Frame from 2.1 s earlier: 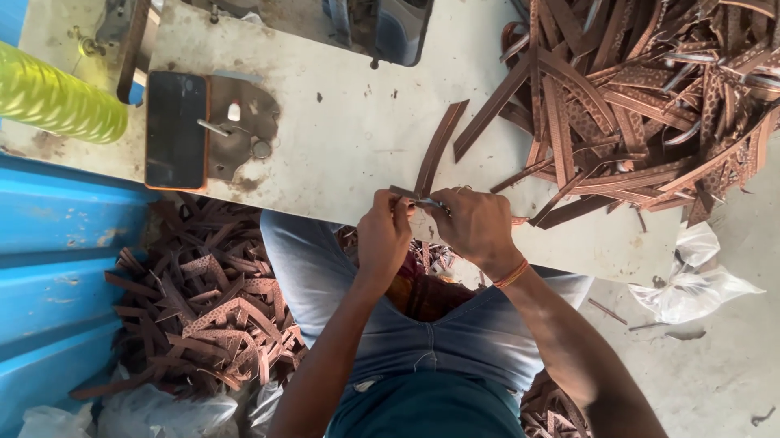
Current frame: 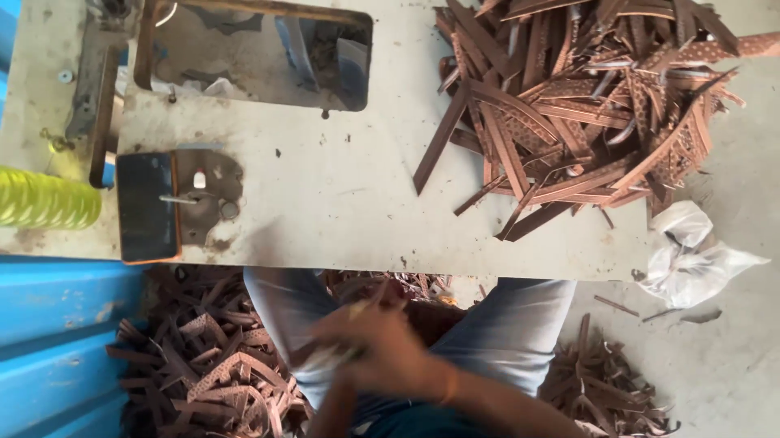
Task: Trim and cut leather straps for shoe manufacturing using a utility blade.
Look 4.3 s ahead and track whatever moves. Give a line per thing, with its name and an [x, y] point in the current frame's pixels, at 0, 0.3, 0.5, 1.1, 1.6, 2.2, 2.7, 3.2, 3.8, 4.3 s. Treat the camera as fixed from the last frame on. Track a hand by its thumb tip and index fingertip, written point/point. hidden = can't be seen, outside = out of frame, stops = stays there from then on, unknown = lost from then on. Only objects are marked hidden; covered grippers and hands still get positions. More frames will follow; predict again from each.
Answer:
metal thread snips: [327, 356] [435, 280] [487, 223] [452, 243] [452, 244] [452, 244] [446, 245] [443, 249] [448, 246] [450, 256]
brown V-shaped leather strap: [442, 136] [442, 136] [442, 136] [442, 136] [442, 136] [442, 136] [442, 136] [442, 136] [446, 132] [392, 192]
left hand: [335, 336]/[324, 331] [418, 318]/[412, 319] [415, 315]/[407, 317] [385, 308]/[378, 303] [315, 339]/[305, 355] [328, 371]/[317, 380] [319, 352]/[310, 364] [322, 354]/[314, 371] [438, 144]/[428, 145] [395, 234]/[391, 236]
right hand: [350, 357]/[323, 326] [427, 274]/[418, 263] [467, 227]/[461, 211] [450, 244]/[444, 224] [446, 249]/[445, 230] [448, 250]/[447, 231] [442, 248]/[440, 229] [443, 251]/[435, 233] [453, 259]/[444, 234] [452, 262]/[443, 236]

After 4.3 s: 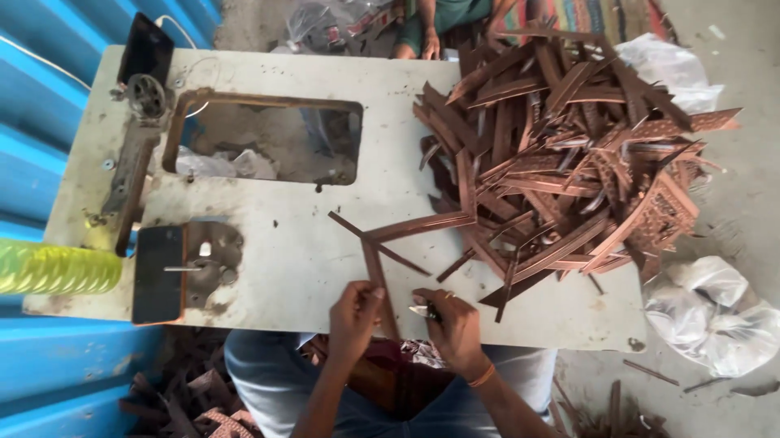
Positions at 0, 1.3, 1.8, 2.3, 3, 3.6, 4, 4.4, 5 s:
metal thread snips: [427, 311] [444, 291] [442, 293] [439, 292] [414, 276] [402, 303] [412, 303] [408, 299] [390, 305]
brown V-shaped leather strap: [375, 249] [339, 272] [339, 272] [339, 272] [367, 275] [381, 283] [384, 287] [387, 287] [223, 426]
thin brown leather strip: [388, 251] [343, 271] [343, 271] [343, 271] [369, 279] [360, 302] [356, 310] [266, 324] hidden
right hand: [430, 318]/[418, 291] [432, 285]/[425, 278] [430, 288]/[428, 279] [427, 287]/[425, 279] [405, 275]/[409, 261] [392, 304]/[398, 291] [399, 305]/[404, 288] [402, 298]/[408, 289] [390, 316]/[380, 295]

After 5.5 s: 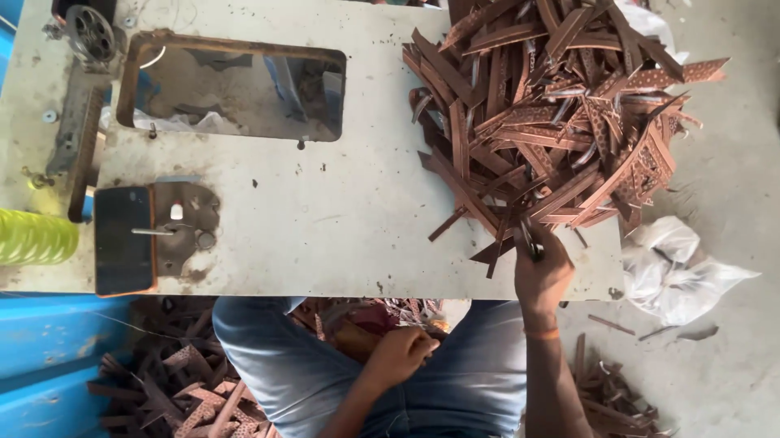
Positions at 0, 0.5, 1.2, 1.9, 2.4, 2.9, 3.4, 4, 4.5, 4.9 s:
metal thread snips: [530, 240] [502, 242] [457, 297] [437, 278] [423, 276] [423, 272] [411, 271] [401, 268] stops
brown V-shaped leather strap: [512, 221] [475, 245] [409, 264] [381, 242] [388, 242] [386, 243] [393, 251] stops
thin brown leather strip: [500, 243] [468, 274] [426, 255] [392, 238] [372, 261] [371, 261] [374, 277] [381, 281] [378, 278] [374, 277]
left hand: [434, 344]/[427, 349] [440, 294]/[434, 286] [414, 258]/[415, 264] [387, 246]/[377, 244] [381, 260]/[376, 246] [384, 256]/[379, 254] [383, 262]/[379, 259] [386, 268]/[382, 264] [382, 264]/[380, 262] [382, 261]/[379, 260]
right hand: [517, 232]/[530, 221] [479, 239]/[481, 236] [435, 291]/[433, 277] [433, 277]/[428, 261] [406, 280]/[413, 255] [409, 280]/[419, 252] [405, 273]/[409, 258] [399, 269]/[404, 263] [409, 270]/[409, 264] [406, 272]/[407, 260]

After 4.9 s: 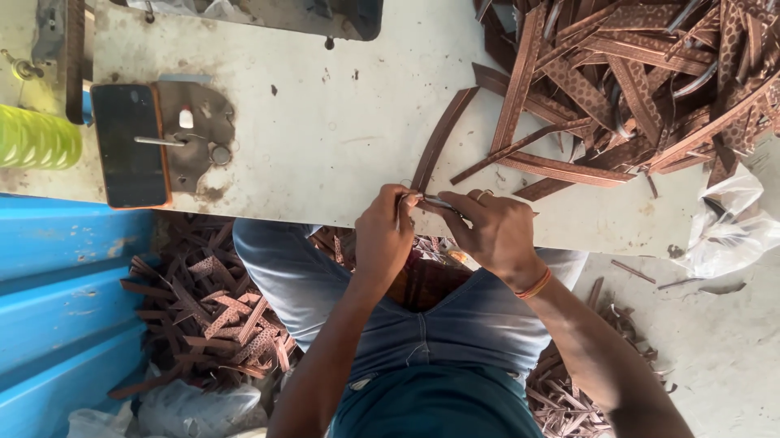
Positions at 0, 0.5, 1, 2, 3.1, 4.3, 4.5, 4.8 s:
thin brown leather strip: [399, 209] [394, 211] [414, 221] [385, 201] [405, 204] [397, 207] [401, 212] [391, 202]
left hand: [412, 195]/[407, 193] [408, 196]/[406, 195] [416, 216]/[415, 199] [401, 193]/[403, 193] [416, 194]/[410, 193] [409, 195]/[405, 193] [407, 194]/[405, 193] [402, 191]/[400, 195]

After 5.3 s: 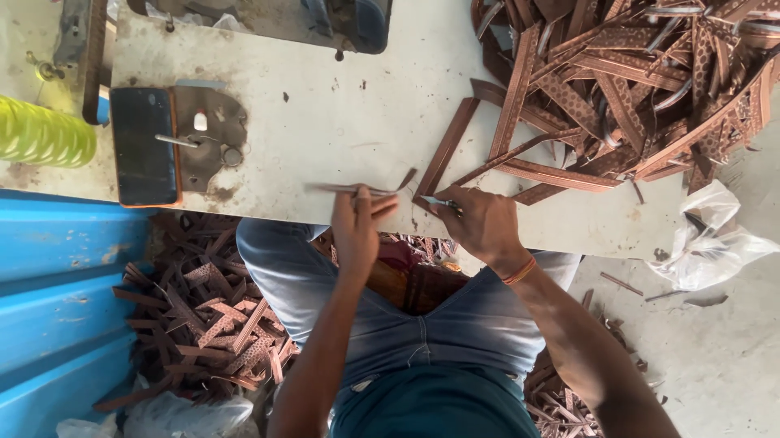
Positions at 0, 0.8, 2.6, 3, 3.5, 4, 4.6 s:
metal thread snips: [441, 203] [520, 191] [453, 215] [449, 222] [458, 208] [461, 205] [448, 203]
brown V-shaped leather strap: [500, 158] [500, 158] [390, 173] [395, 188] [427, 189] [435, 182] [436, 189]
left hand: [365, 191]/[376, 191] [411, 263]/[408, 260] [389, 201]/[385, 189] [401, 214]/[397, 198] [416, 195]/[407, 193] [422, 195]/[412, 195] [429, 205]/[419, 197]
right hand: [435, 206]/[439, 201] [500, 187]/[518, 168] [456, 231]/[462, 205] [446, 231]/[452, 205] [456, 213]/[462, 198] [455, 212]/[464, 192] [446, 207]/[446, 197]

